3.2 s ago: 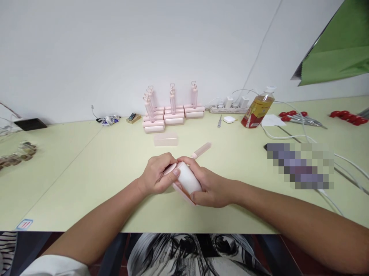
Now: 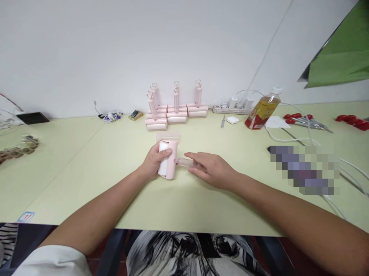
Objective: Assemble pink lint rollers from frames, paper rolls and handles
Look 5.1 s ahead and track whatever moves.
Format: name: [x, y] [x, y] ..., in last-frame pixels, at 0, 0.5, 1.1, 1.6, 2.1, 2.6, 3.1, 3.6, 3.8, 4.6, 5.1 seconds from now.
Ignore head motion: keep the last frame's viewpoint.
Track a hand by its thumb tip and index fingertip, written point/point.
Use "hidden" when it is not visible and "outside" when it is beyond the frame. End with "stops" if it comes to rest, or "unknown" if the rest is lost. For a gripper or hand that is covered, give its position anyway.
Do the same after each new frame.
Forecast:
pink lint roller head with paper roll: [168, 159] [171, 161] [172, 162] [174, 160] [180, 149] [182, 146] [191, 135] [177, 126] stops
clear pink roller handle: [187, 163] [189, 165] [189, 167] [191, 165] [195, 156] [193, 156] [191, 127] [176, 106] stops
translucent roller cover: [168, 137] [168, 137] [168, 137] [166, 139] [170, 141] [180, 141] hidden hidden hidden hidden hidden
left hand: [174, 149]/[170, 148] [179, 152]/[174, 149] [175, 144]/[176, 149] [163, 145]/[160, 134] [168, 140]/[170, 137] [187, 162]/[180, 135] [191, 133]/[192, 132] [177, 109]/[178, 109] [178, 107]/[179, 107] [185, 137]/[186, 127] [186, 139]/[189, 136]
right hand: [189, 169]/[184, 157] [191, 170]/[185, 161] [190, 171]/[187, 167] [191, 168]/[188, 166] [194, 160]/[192, 159] [191, 158]/[189, 155] [206, 142]/[203, 136] [194, 151]/[194, 145] [195, 152]/[194, 148] [196, 96]/[205, 85] [195, 94]/[197, 94]

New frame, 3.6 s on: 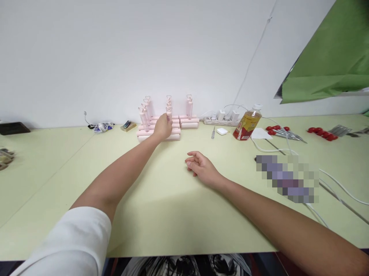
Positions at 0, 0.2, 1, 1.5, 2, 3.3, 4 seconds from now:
pink lint roller frame: [189, 124] [189, 124] [189, 124] [189, 125] [188, 143] [177, 177] [183, 176]
translucent roller cover: hidden hidden hidden hidden hidden [165, 179] [146, 153]
clear pink roller handle: hidden hidden hidden hidden [197, 129] [187, 183] [192, 181]
pink lint roller with cover: [189, 118] [189, 118] [189, 118] [190, 118] [200, 155] [204, 152] [204, 152]
left hand: [170, 121]/[171, 120] [171, 119]/[172, 119] [178, 148]/[179, 138] [180, 150]/[182, 147] [185, 149]/[179, 139] [179, 169]/[178, 164] [154, 158]/[156, 147]
right hand: [187, 163]/[187, 156] [188, 163]/[187, 159] [187, 108]/[196, 99] [187, 107]/[188, 107] [201, 120]/[198, 122] [190, 186]/[188, 180] [192, 184]/[194, 186]

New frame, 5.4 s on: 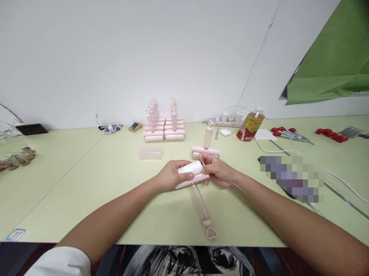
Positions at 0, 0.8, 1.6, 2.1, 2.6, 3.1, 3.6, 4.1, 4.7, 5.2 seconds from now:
white paper roll: [190, 169] [184, 161] [184, 159] [185, 159] [185, 158] [185, 159] [184, 156] [189, 159] [192, 157] [197, 154]
round pink end cap: hidden hidden hidden [200, 161] [200, 159] [201, 159] [205, 154] [197, 169] [189, 175] [172, 167]
clear pink roller handle: [200, 203] [212, 196] stops
pink heart-shaped handle cap: [210, 231] [233, 212] stops
left hand: [196, 175]/[198, 169] [179, 166]/[175, 152] [179, 160]/[170, 151] [180, 161]/[170, 153] [181, 161]/[168, 153] [181, 161]/[167, 154] [179, 156]/[168, 154] [184, 159]/[173, 157] [189, 176]/[189, 171] [165, 170]/[159, 171]
right hand: [201, 172]/[203, 163] [199, 166]/[195, 150] [198, 166]/[194, 159] [200, 165]/[197, 154] [199, 166]/[198, 156] [200, 165]/[198, 155] [206, 156]/[202, 152] [200, 172]/[194, 165] [194, 174]/[190, 165] [200, 168]/[195, 162]

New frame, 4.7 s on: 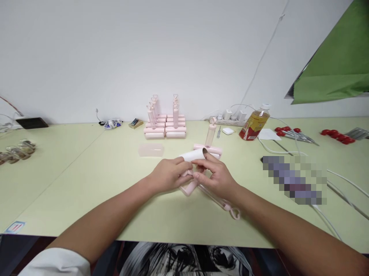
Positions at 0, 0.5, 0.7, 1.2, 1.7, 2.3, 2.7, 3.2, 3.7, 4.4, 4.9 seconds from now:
pink lint roller frame: [190, 188] [190, 188] [190, 188] [190, 188] [190, 188] [190, 188] [190, 188] [190, 188] [190, 188] [190, 188] [192, 176]
white paper roll: [194, 156] [199, 153] [198, 154] [196, 154] [196, 156] [145, 139] [129, 142] [144, 144] stops
round pink end cap: [190, 173] [173, 165] [173, 165] [176, 168] [160, 164] [157, 164] [157, 164] [157, 164] [164, 161] stops
clear pink roller handle: [213, 197] [213, 197] [213, 197] [213, 197] [213, 197] [213, 197] [213, 197] [213, 197] [213, 197] [213, 197] [207, 190]
pink heart-shaped handle cap: [234, 212] [234, 212] [234, 212] [234, 212] [234, 212] [234, 212] [234, 212] [234, 212] [234, 212] [234, 212] [228, 202]
left hand: [190, 175]/[190, 169] [165, 168]/[160, 168] [160, 168]/[159, 165] [177, 172]/[177, 169] [158, 161]/[159, 161] [151, 147]/[147, 131] [140, 147]/[133, 142] [146, 154]/[138, 148] [164, 162]/[160, 164] [173, 154]/[172, 157] [192, 187]/[195, 171]
right hand: [195, 172]/[191, 164] [201, 167]/[196, 160] [201, 167]/[196, 161] [201, 167]/[196, 161] [200, 167]/[195, 161] [155, 142]/[146, 144] [178, 161]/[168, 159] [199, 168]/[192, 165] [203, 161]/[198, 160] [210, 147]/[211, 143] [211, 150]/[212, 146]

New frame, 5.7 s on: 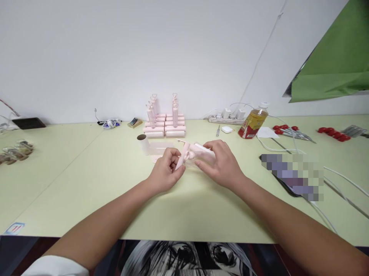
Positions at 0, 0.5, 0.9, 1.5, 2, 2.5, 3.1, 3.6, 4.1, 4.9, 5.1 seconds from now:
pink lint roller frame: [182, 156] [184, 158] [182, 156] [189, 157] [185, 180] [179, 168] [168, 165] [166, 157] [169, 157] [161, 158] [161, 158]
clear pink roller handle: [196, 163] [200, 171] [198, 168] [196, 167] [196, 175] [194, 165] [191, 177] [191, 177] [189, 173] [184, 172] [184, 173]
pink heart-shaped handle cap: [216, 173] [216, 181] [218, 177] hidden hidden hidden hidden hidden hidden [190, 172] [191, 173]
left hand: [185, 169]/[181, 159] [185, 168]/[181, 161] [184, 166]/[179, 158] [185, 167]/[179, 156] [192, 174]/[199, 171] [186, 163]/[184, 166] [165, 163]/[161, 169] [162, 156]/[163, 157] [170, 155]/[171, 154] [191, 177]/[186, 174] [191, 178]/[186, 176]
right hand: [199, 160]/[201, 149] [208, 155]/[204, 146] [213, 148]/[207, 146] [197, 171]/[192, 164] [195, 177]/[190, 177] [197, 172]/[195, 173] [195, 181]/[189, 179] [195, 181]/[188, 179] [193, 179]/[188, 175] [190, 167]/[198, 180] [190, 168]/[197, 180]

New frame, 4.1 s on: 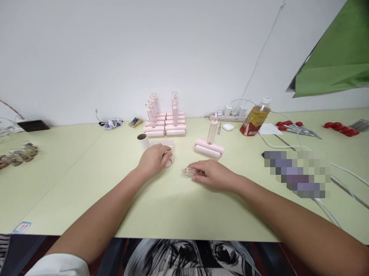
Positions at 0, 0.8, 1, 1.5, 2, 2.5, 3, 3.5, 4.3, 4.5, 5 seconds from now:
pink lint roller frame: [168, 156] [160, 157] stops
clear pink roller handle: [189, 172] [184, 170] [184, 172] [181, 170] [173, 156] [176, 161] [181, 166] [178, 166] [134, 149] [136, 149] [139, 149]
pink heart-shaped handle cap: hidden [190, 170] [191, 172] [191, 170] [194, 167] [194, 168] [189, 173] [184, 177] [146, 155] stops
left hand: [170, 154]/[171, 153] [191, 176]/[186, 172] [191, 176]/[186, 174] [190, 175]/[190, 163] [174, 160]/[180, 149] [178, 166]/[175, 148] [188, 179]/[184, 170] [184, 176]/[177, 175] [148, 154]/[142, 158] [149, 156]/[140, 157] [138, 152]/[126, 141]
right hand: [194, 178]/[188, 174] [189, 166]/[198, 178] [190, 167]/[197, 178] [191, 168]/[204, 174] [194, 168]/[204, 169] [194, 166]/[197, 170] [189, 175]/[191, 177] [191, 180]/[186, 174] [190, 178]/[186, 175] [190, 178]/[186, 175] [213, 147]/[216, 140]

